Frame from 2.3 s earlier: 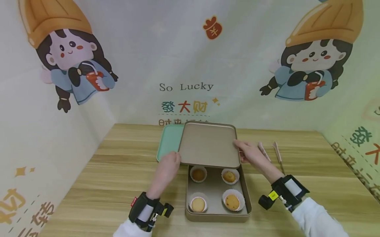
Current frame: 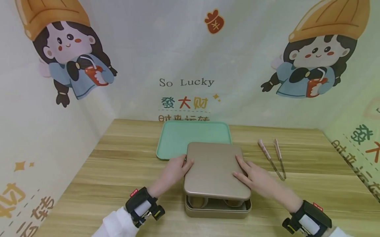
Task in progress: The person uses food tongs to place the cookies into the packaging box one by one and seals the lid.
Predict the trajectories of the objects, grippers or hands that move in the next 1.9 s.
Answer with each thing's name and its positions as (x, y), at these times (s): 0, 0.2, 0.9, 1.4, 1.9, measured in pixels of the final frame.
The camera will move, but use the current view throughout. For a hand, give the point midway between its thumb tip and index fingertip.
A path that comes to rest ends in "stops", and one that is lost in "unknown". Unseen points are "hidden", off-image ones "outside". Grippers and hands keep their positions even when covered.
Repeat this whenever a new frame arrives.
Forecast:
square bronze tin lid: (216, 170) (216, 176) (217, 180) stops
left hand: (186, 159) (187, 164) (188, 167) stops
right hand: (228, 160) (227, 166) (227, 168) stops

